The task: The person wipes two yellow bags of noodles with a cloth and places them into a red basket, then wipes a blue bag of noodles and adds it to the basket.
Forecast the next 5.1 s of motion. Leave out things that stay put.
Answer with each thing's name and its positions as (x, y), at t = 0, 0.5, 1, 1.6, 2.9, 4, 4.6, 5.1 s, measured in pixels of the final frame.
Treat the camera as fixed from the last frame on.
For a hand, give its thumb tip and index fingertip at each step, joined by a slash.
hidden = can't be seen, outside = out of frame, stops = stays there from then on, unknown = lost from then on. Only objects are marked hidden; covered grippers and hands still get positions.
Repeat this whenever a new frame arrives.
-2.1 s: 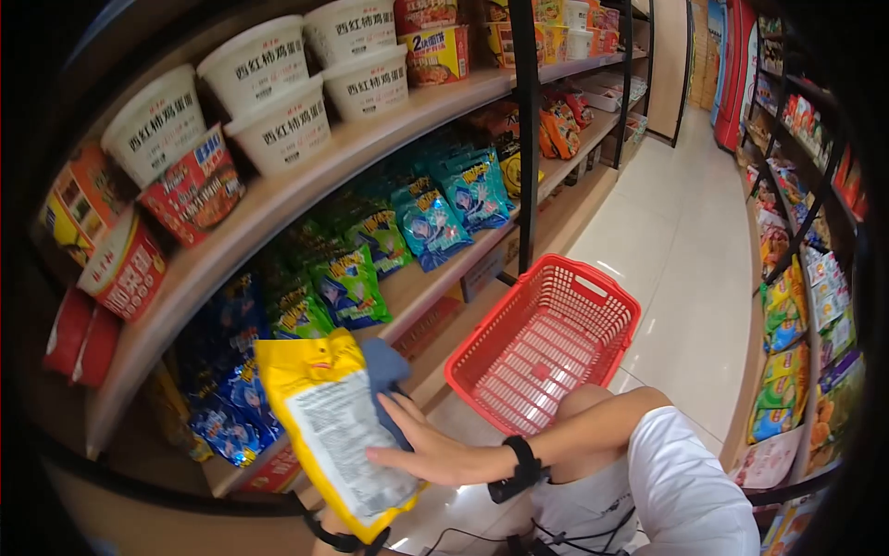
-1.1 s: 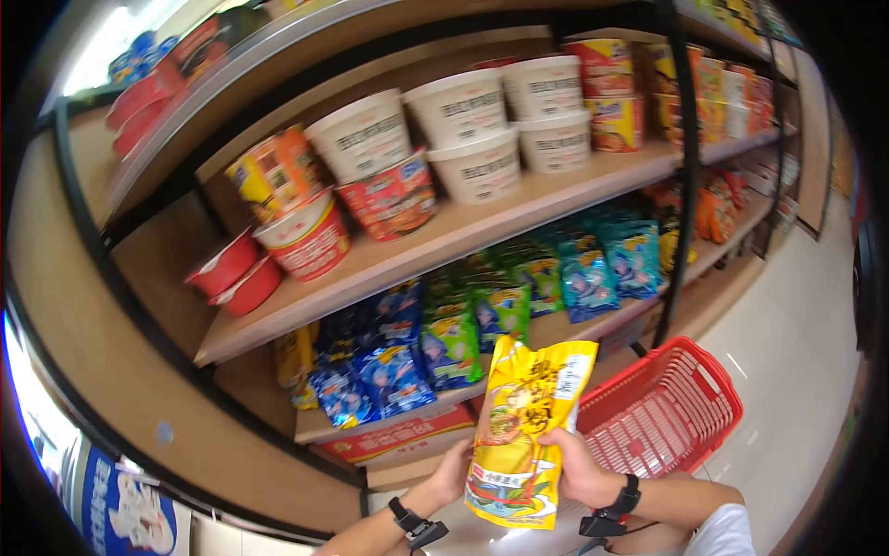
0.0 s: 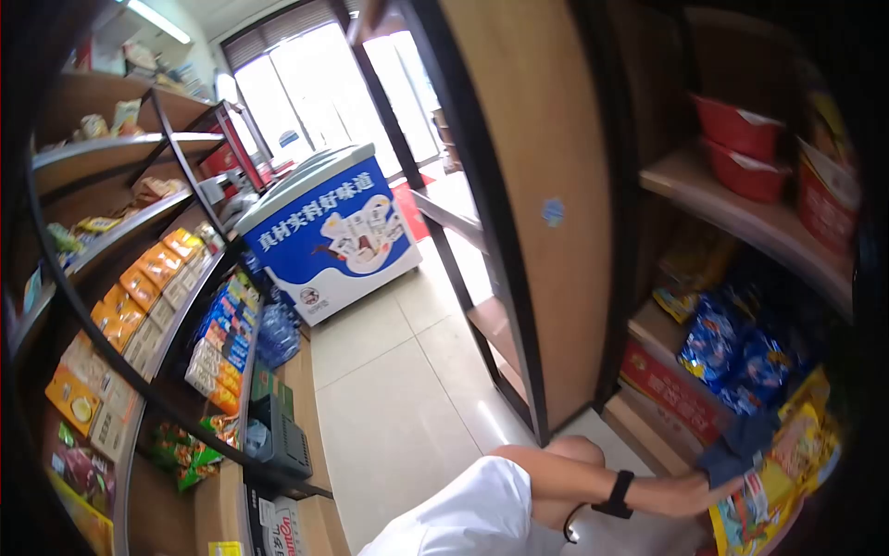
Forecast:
yellow noodle bag: (781, 473) (782, 469) (782, 487) (785, 489) (788, 462) (703, 552) (734, 506) (697, 535)
blue-gray cloth: (736, 448) (726, 492) (731, 468) (719, 519) (740, 490) (748, 473) (749, 427) (743, 459)
left hand: (729, 488)/(744, 464) (714, 506)/(739, 486) (706, 522)/(738, 495) (706, 533)/(743, 505) (712, 555)/(734, 535) (732, 531)/(743, 517) (755, 451)/(765, 431) (740, 513)/(768, 474)

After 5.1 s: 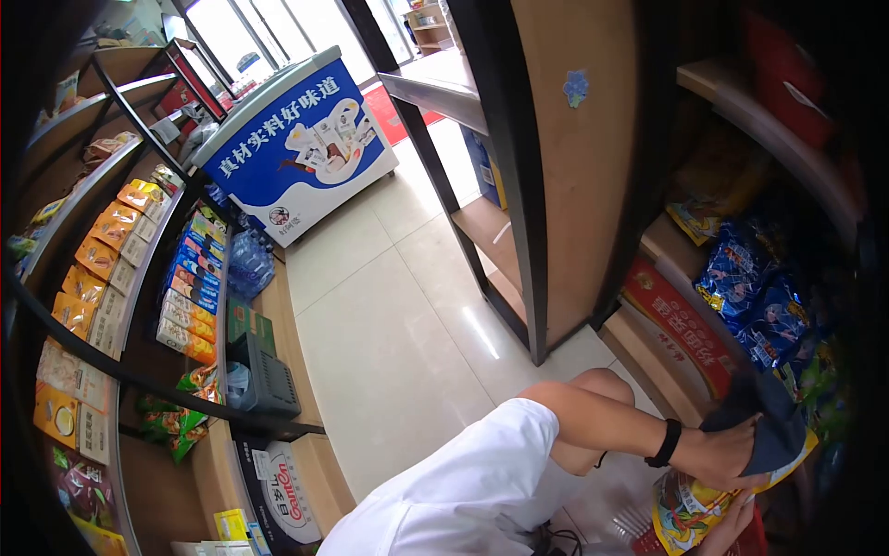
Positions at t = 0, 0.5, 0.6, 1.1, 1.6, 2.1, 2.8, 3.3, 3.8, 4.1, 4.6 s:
yellow noodle bag: (708, 498) hidden hidden hidden outside outside stops
yellow noodle bag: (706, 195) (706, 195) (706, 195) (706, 195) (706, 195) (706, 195) (706, 195) (706, 195) (698, 194) (695, 180) (727, 192)
blue-gray cloth: (761, 420) (770, 469) (757, 499) outside outside (772, 488) (686, 225) (671, 231) (682, 263) (678, 260) (676, 222)
left hand: (753, 484)/(782, 444) (762, 505)/(776, 491) (767, 509)/(765, 511) (759, 537)/outside (747, 548)/outside (807, 439)/(801, 468) (675, 201)/(691, 205) (672, 208)/(682, 214) (670, 206)/(683, 217) (671, 204)/(682, 220) (707, 225)/(683, 224)

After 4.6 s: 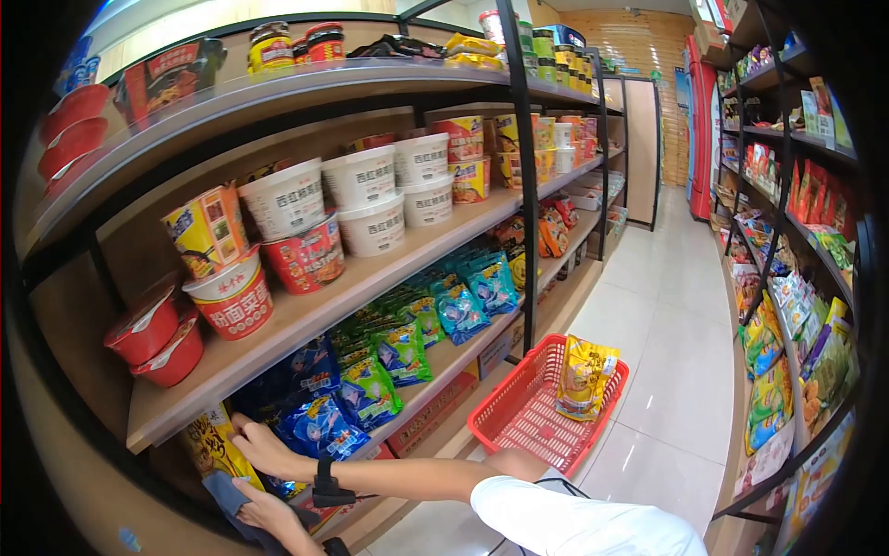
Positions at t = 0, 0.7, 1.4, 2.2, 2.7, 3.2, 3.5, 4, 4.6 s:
yellow noodle bag: (218, 448) (388, 426) (445, 456) (441, 495) (428, 473) (437, 447) stops
blue-gray cloth: (233, 500) (422, 489) (478, 504) (471, 534) (447, 511) (438, 492) (441, 490) (432, 493) (427, 489)
left hand: (237, 480)/(238, 491) (370, 445)/(369, 441) (439, 472)/(454, 462) (434, 504)/(452, 495) (419, 490)/(435, 482) (413, 479)/(423, 472) (406, 480)/(420, 468) (398, 476)/(416, 464) (396, 473)/(411, 465)
right hand: (229, 431)/(236, 430) (416, 402)/(424, 399) (484, 428)/(485, 424) (441, 481)/(434, 469) (427, 451)/(427, 447) (442, 422)/(434, 423) (445, 416)/(440, 416) stops

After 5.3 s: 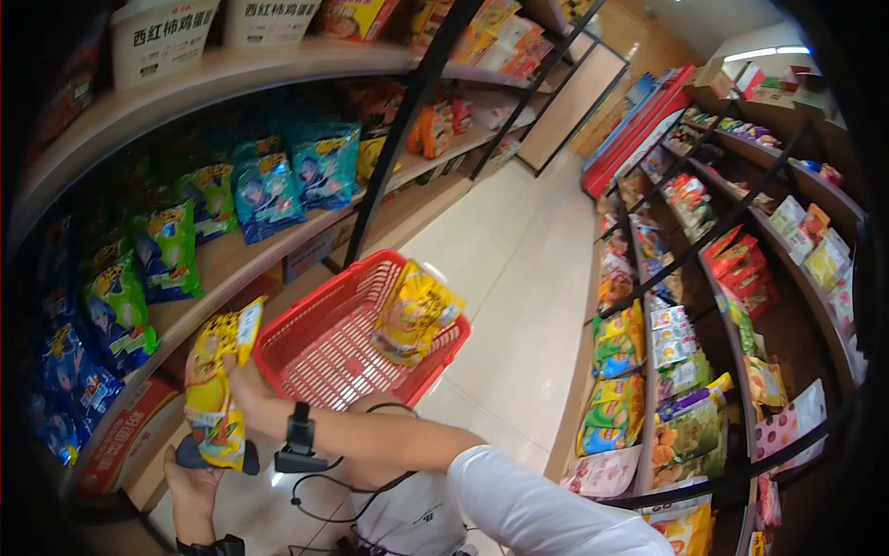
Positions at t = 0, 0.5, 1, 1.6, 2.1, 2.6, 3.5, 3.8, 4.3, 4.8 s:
yellow noodle bag: (222, 379) (241, 395) (228, 405) (222, 402) (214, 371) (221, 415) (220, 393) (218, 424) (225, 425) (206, 373)
blue-gray cloth: (211, 453) (189, 489) (189, 462) (188, 447) (202, 439) (183, 432) (184, 423) (196, 453) (185, 426) (214, 433)
left hand: (171, 443)/(195, 426) (163, 487)/(180, 465) (196, 470)/(198, 454) (204, 448)/(209, 433) (248, 460)/(221, 428) (180, 424)/(186, 408) (223, 446)/(202, 416) (172, 429)/(192, 412) (184, 421)/(193, 406) (266, 456)/(239, 422)
right hand: (226, 350)/(214, 352) (247, 357)/(232, 359) (231, 369)/(217, 369) (223, 371)/(215, 366) (222, 378)/(215, 375) (219, 400)/(212, 382) (217, 385)/(209, 382) (212, 406)/(205, 396) (202, 399)/(199, 386) (209, 377)/(209, 381)

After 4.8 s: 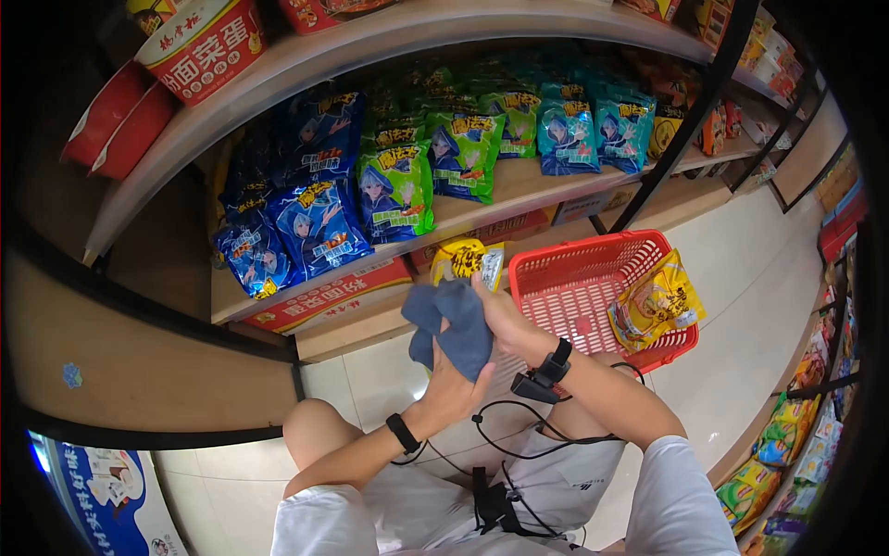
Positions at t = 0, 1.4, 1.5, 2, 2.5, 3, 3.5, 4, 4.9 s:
yellow noodle bag: (467, 271) (451, 373) (453, 370) (413, 373) (442, 358) (432, 364) (430, 370) (426, 330) (446, 310)
blue-gray cloth: (450, 324) (420, 304) (422, 303) (434, 303) (415, 298) (405, 299) (387, 296) (359, 360) (441, 401)
left hand: (488, 364)/(481, 324) (452, 327)/(449, 290) (459, 332)/(452, 292) (476, 350)/(469, 300) (448, 324)/(438, 295) (410, 307)/(422, 293) (383, 294)/(394, 296) (325, 313)/(361, 299) (423, 341)/(456, 339)
right hand: (471, 274)/(463, 279) (452, 304)/(430, 319) (455, 288)/(427, 309) (458, 284)/(428, 299) (446, 305)/(428, 315) (429, 322)/(415, 309) (427, 328)/(412, 322) (457, 290)/(429, 291) (489, 251)/(463, 254)

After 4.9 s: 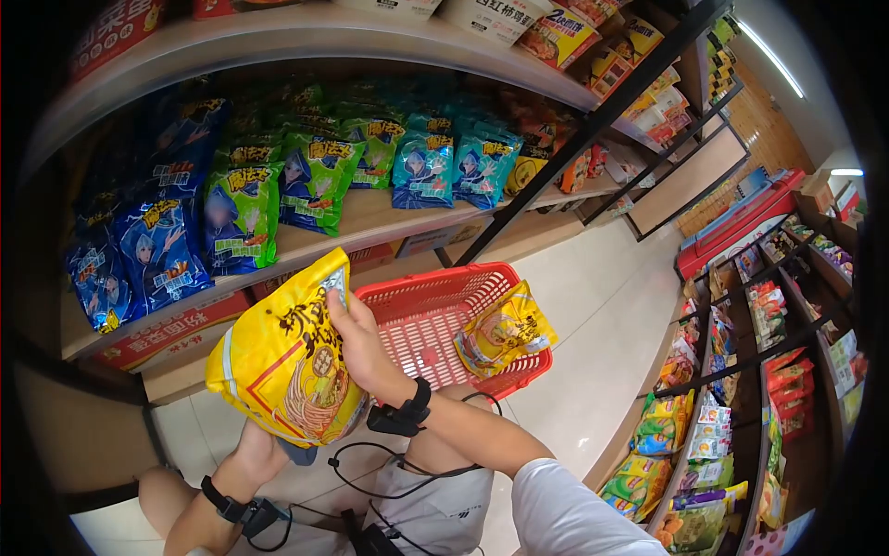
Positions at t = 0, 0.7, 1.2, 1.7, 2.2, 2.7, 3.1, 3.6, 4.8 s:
yellow noodle bag: (292, 354) (287, 350) (307, 347) (317, 343) (311, 343) (304, 348) (296, 360) (296, 382) (304, 389)
blue-gray cloth: (299, 449) (218, 352) (261, 409) (251, 385) (312, 445) (267, 378) (234, 310) (241, 330) (333, 306)
left hand: (270, 386)/(304, 381) (179, 338)/(227, 317) (207, 362)/(261, 342) (201, 344)/(255, 319) (293, 380)/(326, 371) (265, 349)/(303, 338) (191, 311)/(244, 292) (200, 315)/(270, 309) (248, 321)/(315, 324)
right hand: (335, 290)/(308, 292) (323, 290)/(309, 292) (336, 286)/(328, 293) (348, 284)/(341, 293) (356, 277)/(330, 279) (347, 282)/(326, 283) (320, 298)/(305, 297) (301, 313)/(285, 315) (311, 314)/(305, 333)

